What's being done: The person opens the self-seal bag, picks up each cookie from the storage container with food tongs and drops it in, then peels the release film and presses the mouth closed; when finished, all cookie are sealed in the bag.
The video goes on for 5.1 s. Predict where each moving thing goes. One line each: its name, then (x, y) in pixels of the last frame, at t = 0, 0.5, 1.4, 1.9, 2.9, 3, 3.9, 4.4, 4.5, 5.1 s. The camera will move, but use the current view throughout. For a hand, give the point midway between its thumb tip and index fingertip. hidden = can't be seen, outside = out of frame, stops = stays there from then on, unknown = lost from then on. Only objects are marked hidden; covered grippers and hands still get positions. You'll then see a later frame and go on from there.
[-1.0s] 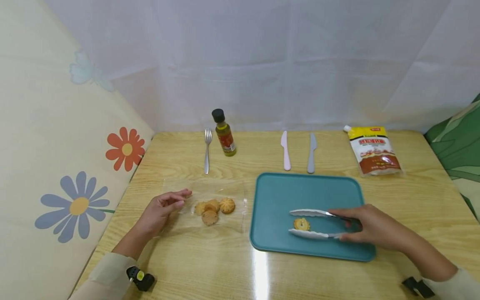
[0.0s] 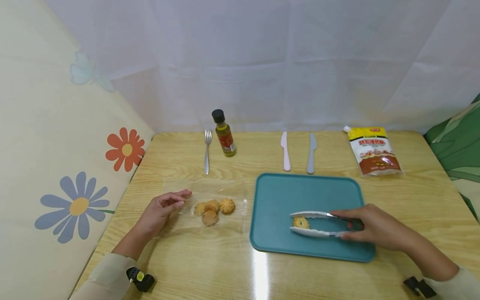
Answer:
white-tipped metal food tongs: (334, 225) (327, 219) (301, 203) (279, 197) (251, 194) (251, 194) (264, 197) (286, 203) (292, 202) (340, 210)
round golden cookie: (301, 223) (295, 218) (270, 205) (248, 200) (222, 200) stops
right hand: (315, 222) (309, 217) (284, 202) (261, 196) (232, 193) (232, 193) (247, 196) (270, 201) (275, 202) (321, 208)

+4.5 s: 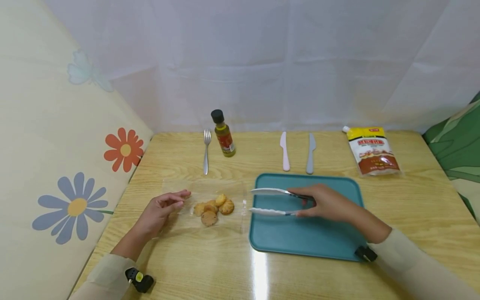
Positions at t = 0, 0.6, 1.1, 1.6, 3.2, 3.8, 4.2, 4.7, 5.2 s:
white-tipped metal food tongs: (291, 203) (339, 210) (387, 214) (416, 224) (434, 227) stops
right hand: (275, 202) (320, 208) (366, 208) (396, 219) (418, 226) (383, 201) (313, 190) (245, 182) (233, 181)

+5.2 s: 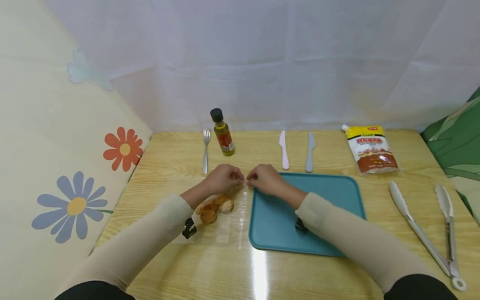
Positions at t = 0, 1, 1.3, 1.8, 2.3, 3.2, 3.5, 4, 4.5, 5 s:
right hand: (232, 180) (224, 180) stops

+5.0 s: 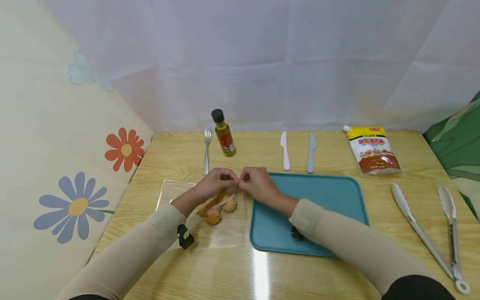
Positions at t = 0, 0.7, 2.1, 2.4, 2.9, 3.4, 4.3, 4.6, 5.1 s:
thin clear release film strip: (244, 214) (244, 214) (245, 215) (245, 214) (244, 215) (243, 218) (272, 212) (313, 216) (379, 222)
right hand: (225, 182) (226, 180) (228, 189) (228, 189) (225, 191) (232, 192) (288, 189) (313, 185) (367, 190)

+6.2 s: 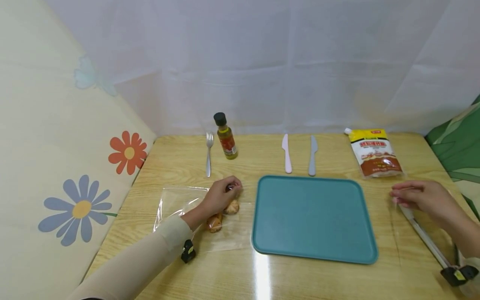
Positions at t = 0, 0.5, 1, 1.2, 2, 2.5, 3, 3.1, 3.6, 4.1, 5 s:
clear self-seal bag with cookies: (206, 218) (206, 218) (206, 218) (206, 218) (210, 218) (214, 213) (217, 209) (218, 208) (224, 198) (218, 182) (221, 183)
left hand: (227, 186) (227, 187) (227, 187) (226, 187) (218, 178) (206, 171) (202, 169) (201, 168) (186, 155) (158, 144) (168, 158)
right hand: (375, 186) (371, 186) (335, 191) (316, 195) (247, 211) (237, 208) (233, 211) (234, 210) (234, 179) (228, 160) (230, 157)

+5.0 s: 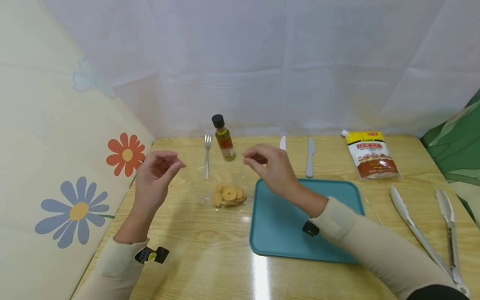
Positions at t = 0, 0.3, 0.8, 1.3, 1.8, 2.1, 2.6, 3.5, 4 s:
left hand: (166, 160) (166, 161) (167, 163) (169, 165) (186, 158) (200, 166) (207, 173) (181, 170) (169, 171)
right hand: (228, 159) (233, 155) (234, 158) (232, 160) (229, 156) (217, 160) (209, 172) (226, 170) (231, 169)

